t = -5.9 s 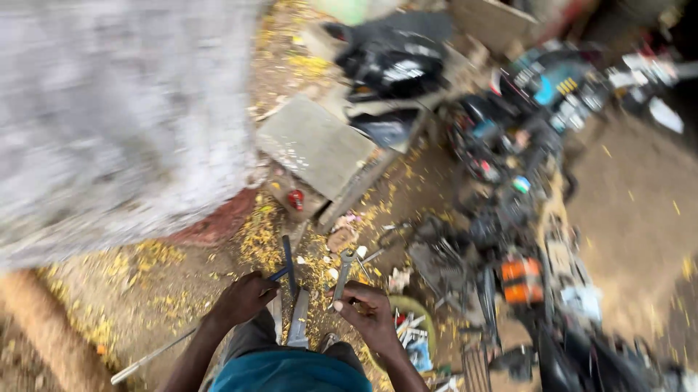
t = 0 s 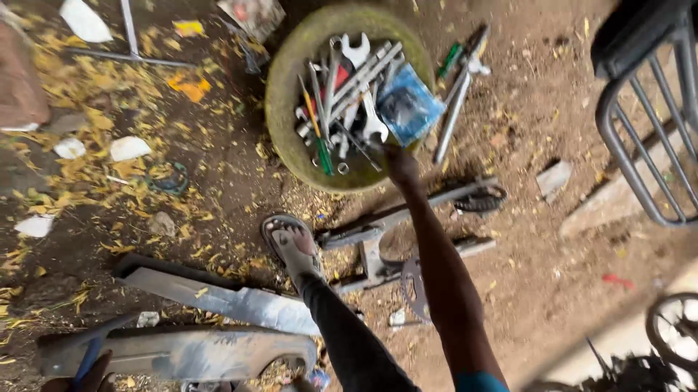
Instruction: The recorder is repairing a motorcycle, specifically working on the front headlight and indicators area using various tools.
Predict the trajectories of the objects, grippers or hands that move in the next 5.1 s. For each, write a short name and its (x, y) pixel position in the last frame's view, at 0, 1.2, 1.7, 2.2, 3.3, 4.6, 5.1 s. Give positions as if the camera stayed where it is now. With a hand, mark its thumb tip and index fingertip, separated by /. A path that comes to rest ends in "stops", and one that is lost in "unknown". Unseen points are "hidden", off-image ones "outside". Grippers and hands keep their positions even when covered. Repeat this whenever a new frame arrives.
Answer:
silver spanner: hidden (362, 193) (386, 175) (414, 154) hidden hidden hidden
right hand: (381, 147)/(376, 143) (378, 201)/(371, 207) (365, 132)/(358, 129) (421, 152)/(414, 152) unknown

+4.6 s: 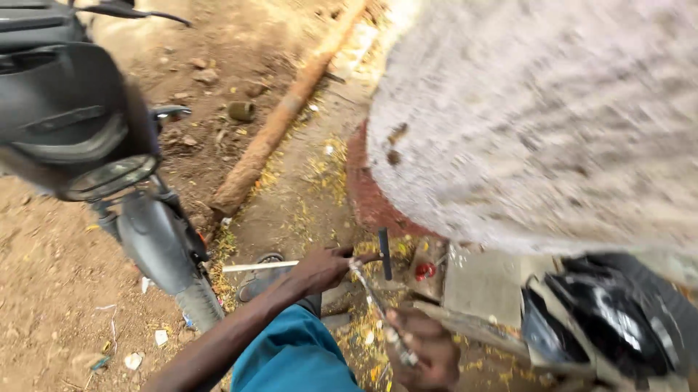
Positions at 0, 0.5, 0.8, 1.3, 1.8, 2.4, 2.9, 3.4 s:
blue T-handle socket wrench: (311, 262) (223, 218) (152, 143) outside outside outside outside outside
silver spanner: (382, 313) (275, 152) (233, 31) outside outside outside (50, 31) (33, 14)
steel combination spanner: (380, 308) (271, 151) (232, 27) outside outside outside (48, 31) (31, 14)
left hand: (343, 272)/(367, 259) (259, 190)/(264, 170) (169, 136)/(154, 102) outside outside outside stops
right hand: (391, 342)/(410, 329) (296, 150)/(301, 140) (240, 38)/(236, 39) outside outside outside (48, 34)/(58, 32) (33, 16)/(48, 18)

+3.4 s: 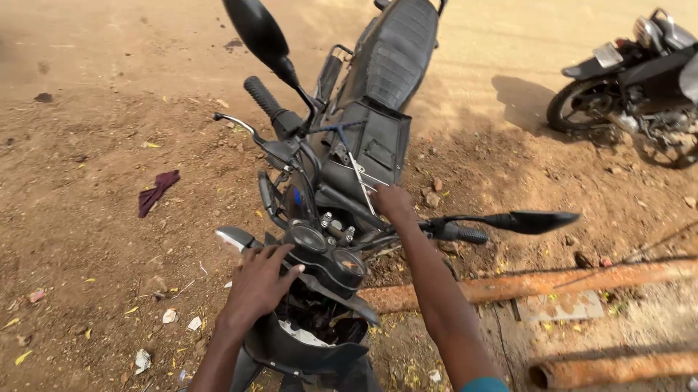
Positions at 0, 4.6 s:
silver spanner: (371, 189) (388, 301)
steel combination spanner: (370, 188) (386, 298)
right hand: (368, 195)/(376, 195) (394, 326)/(395, 317)

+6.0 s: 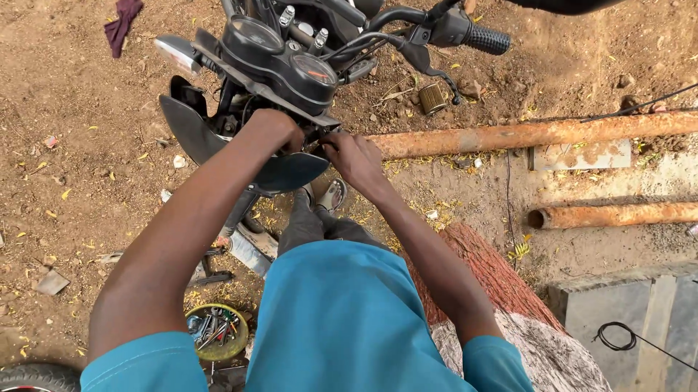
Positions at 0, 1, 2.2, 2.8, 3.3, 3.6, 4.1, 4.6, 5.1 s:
silver spanner: (322, 142) hidden (328, 141) hidden hidden hidden hidden hidden (339, 120)
steel combination spanner: hidden hidden hidden hidden (299, 149) (301, 140) (293, 144) (292, 128) (303, 91)
left hand: (284, 158)/(288, 149) (285, 157)/(289, 152) (294, 158)/(303, 146) (294, 162)/(301, 144) (299, 149)/(298, 136) (303, 141)/(287, 141) (283, 144)/(280, 143) (271, 124)/(282, 120) (294, 78)/(317, 51)
right hand: (327, 149)/(324, 141) (317, 148)/(325, 147) (350, 139)/(338, 138) (335, 138)/(316, 142) (332, 138)/(316, 142) (331, 139)/(317, 143) (335, 141)/(322, 142) (351, 135)/(343, 120) (370, 141)/(373, 129)

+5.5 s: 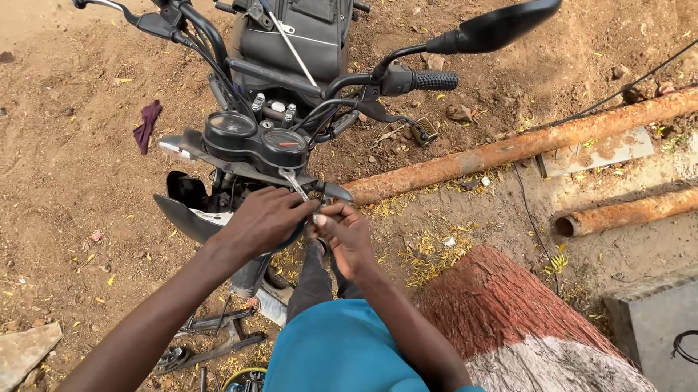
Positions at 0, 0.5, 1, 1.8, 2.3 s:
silver spanner: (302, 195) (345, 206) (338, 208) (344, 213) (345, 217)
steel combination spanner: (262, 184) (276, 196) (267, 204) (285, 199) hidden
left hand: (298, 221)/(313, 201) (265, 213)/(272, 204) (266, 216)/(272, 203) (284, 209)/(289, 187) (289, 208)/(291, 183)
right hand: (321, 218)/(321, 215) (356, 207)/(346, 206) (347, 213)/(339, 212) (355, 219)/(348, 218) (358, 224)/(351, 223)

